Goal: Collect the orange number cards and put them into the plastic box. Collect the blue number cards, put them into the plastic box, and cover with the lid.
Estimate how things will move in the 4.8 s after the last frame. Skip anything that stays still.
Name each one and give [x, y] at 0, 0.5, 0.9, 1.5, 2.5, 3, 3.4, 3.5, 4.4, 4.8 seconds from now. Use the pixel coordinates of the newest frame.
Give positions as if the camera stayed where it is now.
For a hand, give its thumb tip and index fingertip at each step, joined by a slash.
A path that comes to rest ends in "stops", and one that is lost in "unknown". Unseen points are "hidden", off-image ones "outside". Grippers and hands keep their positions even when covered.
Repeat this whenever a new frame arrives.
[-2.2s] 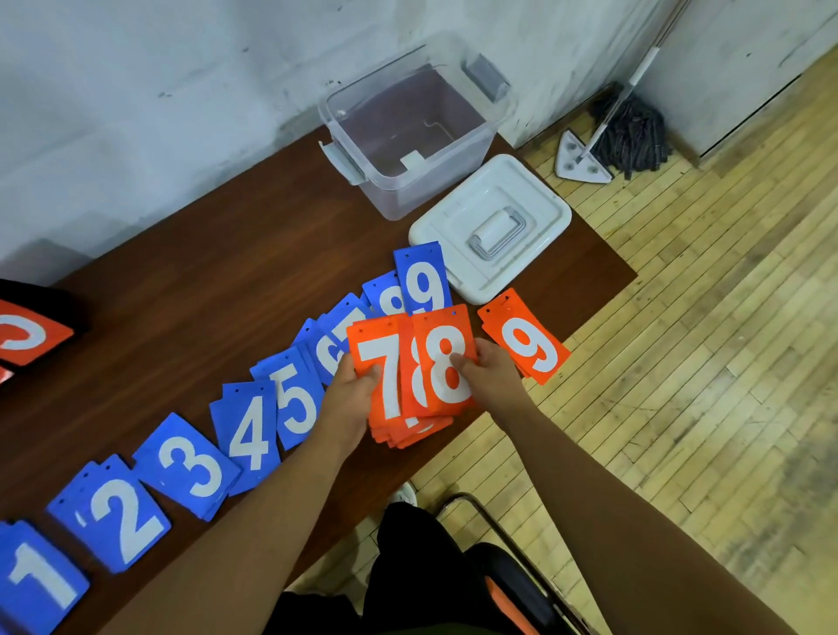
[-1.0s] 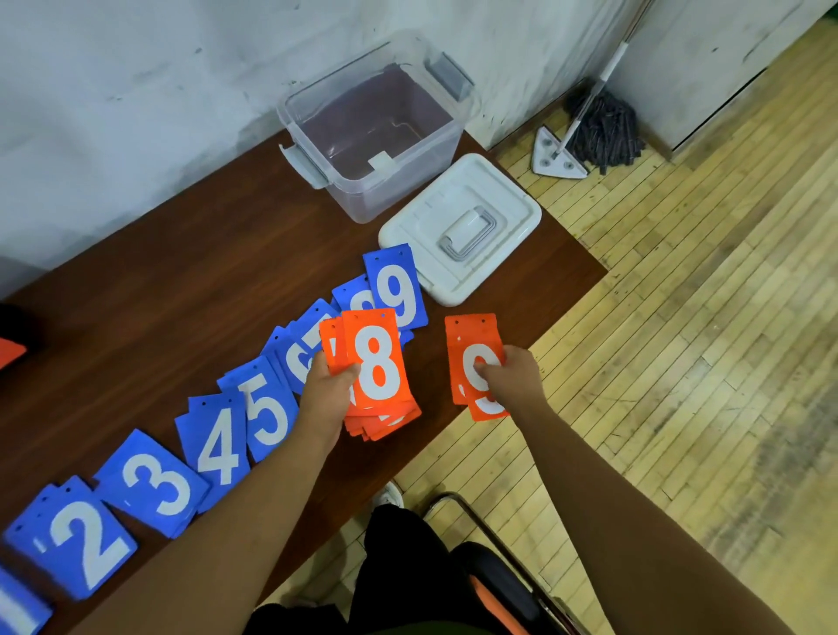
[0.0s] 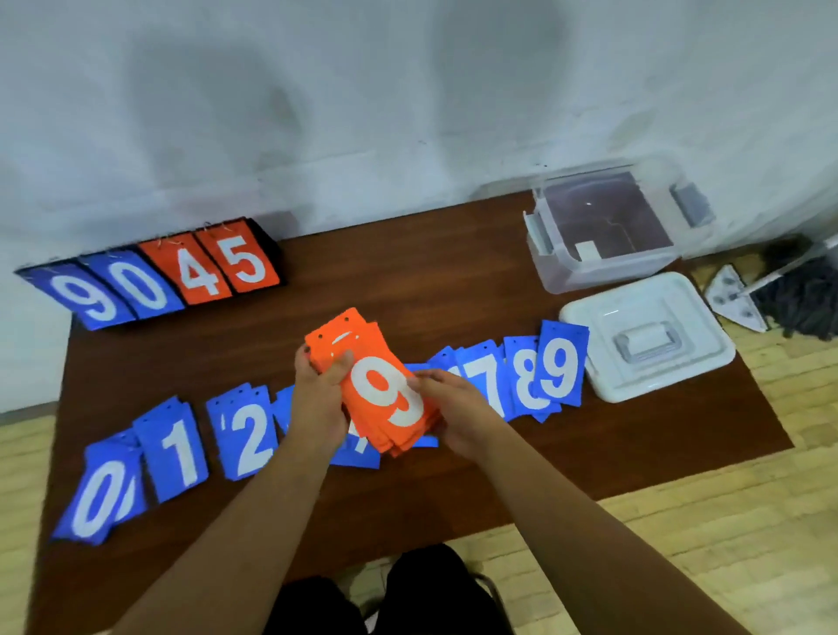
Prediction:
stack of orange number cards: [372, 382] [323, 402] [331, 368] [355, 309] [586, 209] [563, 251] [558, 261] stops
blue number 0 cards: [101, 494] [101, 494] [101, 494] [101, 494] [101, 494] [101, 494] [101, 494] [101, 494] [101, 494] [114, 479]
left hand: [354, 351]/[327, 337] [268, 363]/[263, 347] [287, 335]/[287, 312] [344, 265]/[350, 239] [560, 194]/[548, 188] [548, 227]/[537, 230] [545, 231]/[539, 240] [544, 229]/[537, 234] [144, 459]/[133, 451] [123, 486]/[63, 478]
right hand: [406, 387]/[402, 385] [337, 399]/[334, 382] [335, 352]/[342, 337] [366, 321]/[369, 332] [617, 183]/[609, 178] [579, 231]/[580, 232] [570, 242]/[575, 235] [579, 224]/[581, 226] [245, 380]/[267, 348] [155, 434]/[164, 397]

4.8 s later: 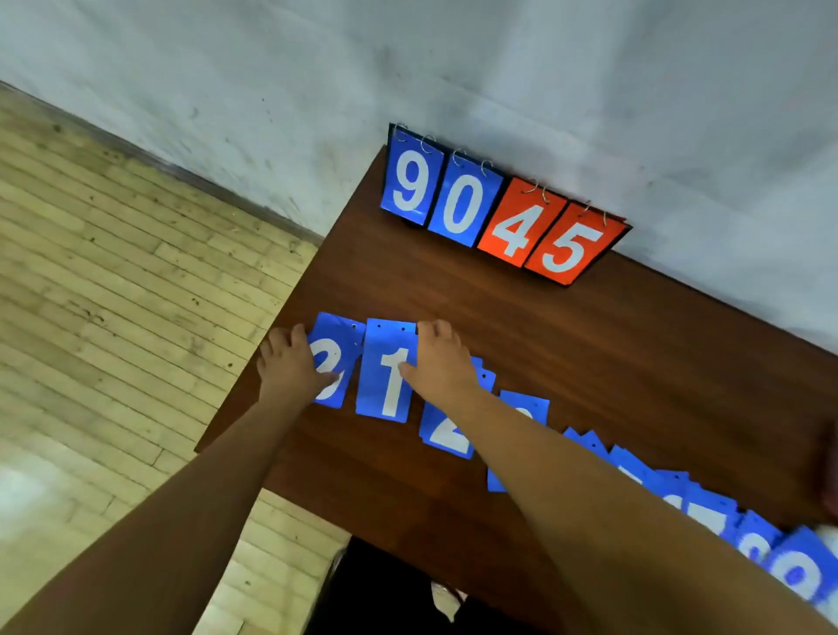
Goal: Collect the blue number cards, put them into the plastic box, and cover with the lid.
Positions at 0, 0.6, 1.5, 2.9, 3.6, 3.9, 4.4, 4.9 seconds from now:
blue number 1 cards: [388, 369] [384, 359] [408, 352] hidden hidden hidden hidden hidden
blue number 2 cards: [452, 422] [452, 422] [452, 422] [444, 376] [432, 378] hidden hidden hidden
blue number 3 cards: [520, 422] [520, 422] [520, 422] [520, 422] [507, 420] [520, 401] [512, 405] [510, 408]
blue number 4 cards: [585, 444] [585, 444] [585, 444] [585, 444] [585, 444] [585, 444] [585, 444] [548, 477]
left hand: [340, 377]/[298, 330] [312, 353]/[292, 334] [401, 348]/[398, 328] [446, 362]/[438, 349] [435, 366]/[430, 359] [522, 393]/[521, 375] [513, 394]/[503, 380] [511, 400]/[499, 384]
right hand: [403, 361]/[421, 328] [408, 343]/[413, 337] [473, 360]/[484, 342] [517, 404]/[532, 376] [537, 400]/[534, 394] [546, 386]/[560, 372] [563, 470]/[603, 441] [564, 466]/[586, 432]

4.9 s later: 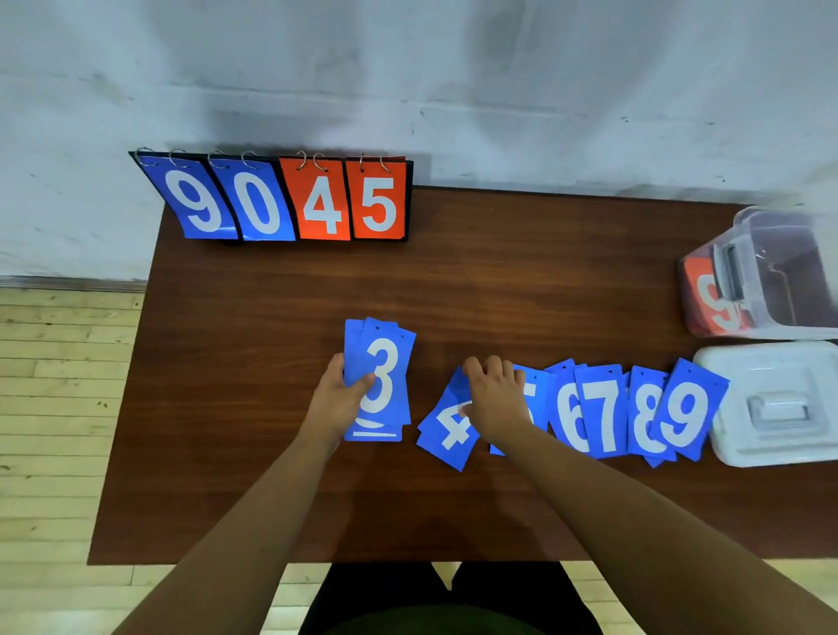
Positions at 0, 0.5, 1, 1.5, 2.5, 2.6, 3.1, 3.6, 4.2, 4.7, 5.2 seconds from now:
blue number 3 cards: [381, 377] [417, 349] hidden hidden hidden hidden hidden hidden hidden hidden hidden
blue number 4 cards: [452, 422] [445, 403] [453, 375] [442, 388] hidden hidden hidden hidden hidden hidden hidden
blue number 5 cards: [528, 397] [528, 397] [528, 397] [523, 414] [540, 393] [525, 387] [504, 392] [503, 363] hidden hidden hidden
blue number 6 cards: [567, 410] [567, 410] [567, 410] [567, 410] [567, 410] [567, 410] [563, 418] [573, 371] [537, 385] [501, 384] hidden
blue number 7 cards: [601, 410] [601, 410] [601, 410] [601, 410] [601, 410] [601, 410] [601, 410] [601, 410] [604, 420] [582, 384] [609, 388]
left hand: [376, 369]/[364, 359] [410, 358]/[409, 349] [444, 369]/[439, 357] [431, 383]/[421, 373] [528, 385]/[516, 368] [516, 379]/[502, 365] [495, 385]/[477, 372] [493, 358]/[483, 343] [537, 378]/[520, 363] [500, 377]/[480, 365] [613, 377]/[590, 359]
right hand: [462, 405]/[470, 365] [451, 376]/[450, 354] [479, 372]/[479, 373] [519, 403]/[532, 357] [589, 351]/[586, 339] [605, 367]/[603, 351] [568, 393]/[557, 361] [588, 341]/[584, 334] [600, 406]/[599, 360] [595, 359]/[590, 347] [623, 359]/[632, 353]

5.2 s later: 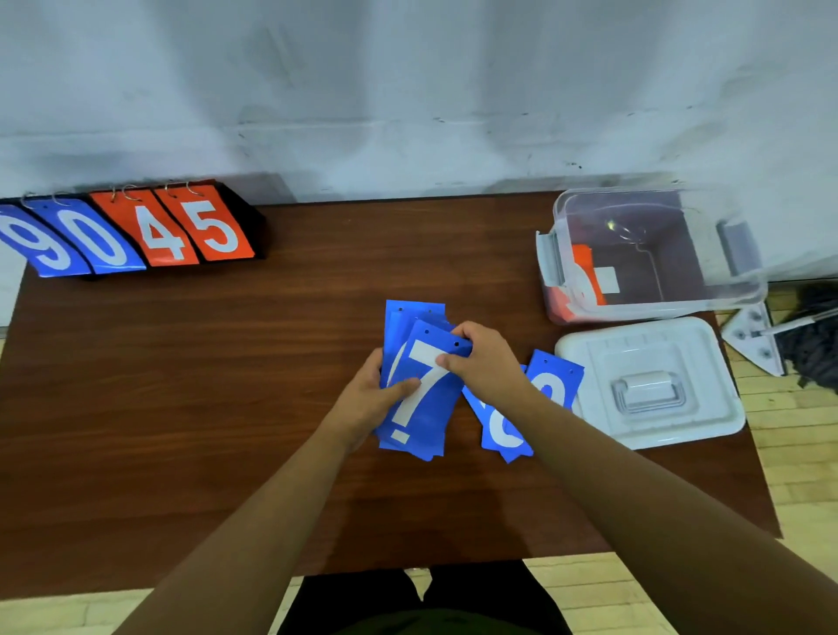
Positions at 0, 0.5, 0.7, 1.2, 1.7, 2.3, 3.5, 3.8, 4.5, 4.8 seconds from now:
blue number 7 cards: [423, 385] [419, 389] [412, 392] [376, 387] [374, 359] [408, 364] hidden hidden hidden hidden
blue number 8 cards: [503, 424] [502, 410] [500, 413] [462, 377] [440, 357] [451, 353] [412, 383] [401, 382] hidden hidden
blue number 9 cards: [551, 384] [551, 384] [551, 384] [551, 384] [551, 384] [551, 384] [483, 371] [486, 381] [468, 377] [453, 387]
left hand: [419, 374]/[408, 358] [412, 383]/[400, 369] [405, 389]/[394, 374] [371, 385]/[356, 373] [374, 359]/[363, 346] [418, 388]/[409, 363] [400, 386]/[389, 371] [391, 385]/[376, 371] [443, 362]/[447, 355] [428, 376]/[423, 341]
right hand: [435, 354]/[447, 347] [502, 389]/[502, 351] [511, 387]/[502, 348] [474, 357]/[480, 349] [458, 346]/[463, 336] [472, 338]/[489, 341] [479, 398]/[487, 371] [482, 386]/[501, 365] [467, 363]/[468, 351] [447, 375]/[446, 365]

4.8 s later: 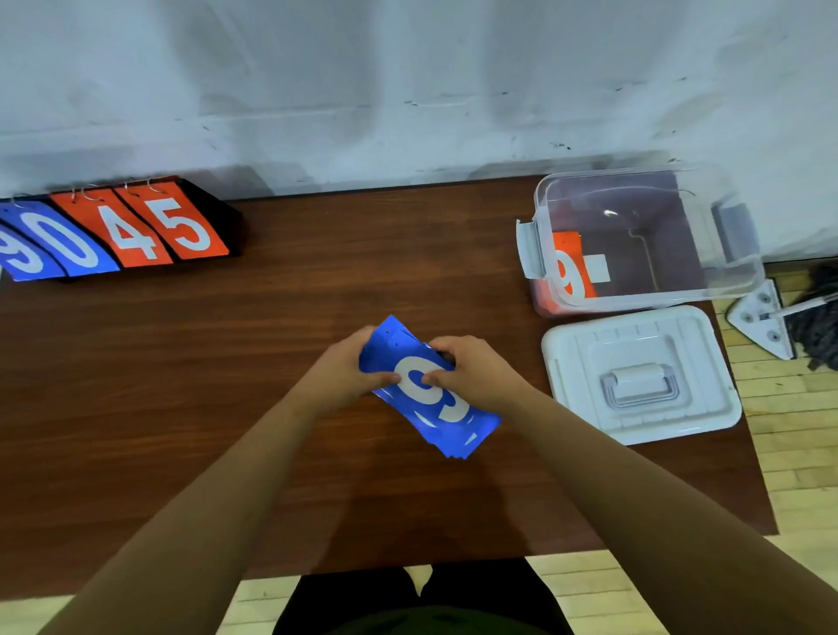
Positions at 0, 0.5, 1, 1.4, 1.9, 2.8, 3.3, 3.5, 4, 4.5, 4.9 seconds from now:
blue number 9 cards: [427, 388] [401, 361] [392, 365] [395, 359] [470, 283] [641, 249] [632, 258] stops
white plastic lid with handle: [640, 377] [640, 377] [640, 377] [640, 377] [640, 377] [640, 377] [640, 377] [640, 377] [638, 383] [627, 394] [677, 380]
left hand: [402, 376]/[397, 339] [376, 365]/[371, 341] [359, 349]/[375, 351] [368, 335]/[379, 335] [455, 273]/[454, 254] [574, 244]/[548, 218] [571, 245]/[547, 216] [530, 260]/[515, 240] [566, 355]/[540, 354] [577, 394]/[550, 382] [592, 389]/[574, 355]
right hand: [421, 375]/[421, 364] [438, 360]/[441, 345] [427, 374]/[419, 350] [427, 366]/[417, 350] [488, 303]/[493, 281] [654, 241]/[662, 237] [664, 237]/[667, 235] [707, 260]/[700, 265] [713, 371]/[733, 361] [712, 385]/[723, 377] [805, 379]/[810, 361]

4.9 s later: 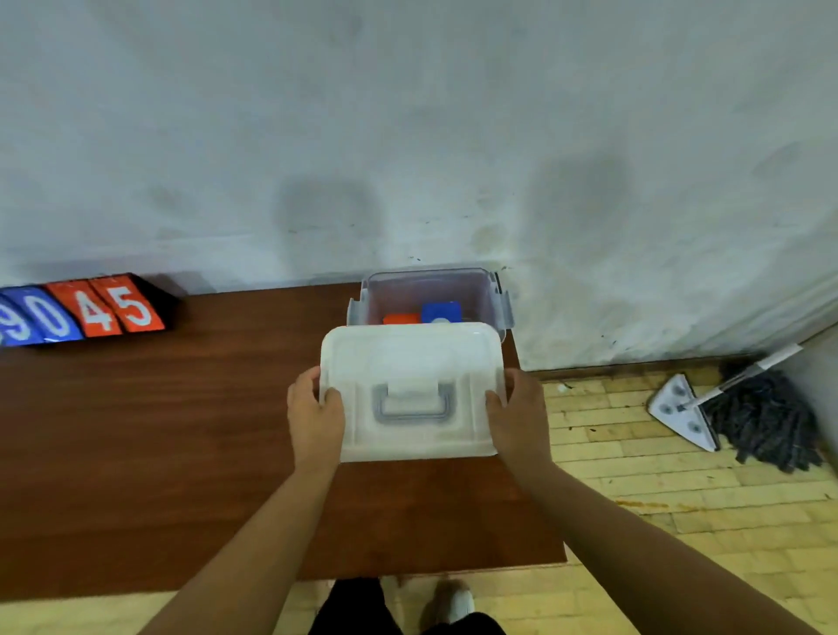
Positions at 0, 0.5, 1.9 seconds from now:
white plastic lid with handle: [412, 393] [437, 302] [423, 311]
left hand: [332, 389]/[325, 368] [369, 308]/[369, 291] [357, 309]/[356, 303]
right hand: [494, 390]/[499, 378] [516, 304]/[513, 290] [487, 307]/[493, 305]

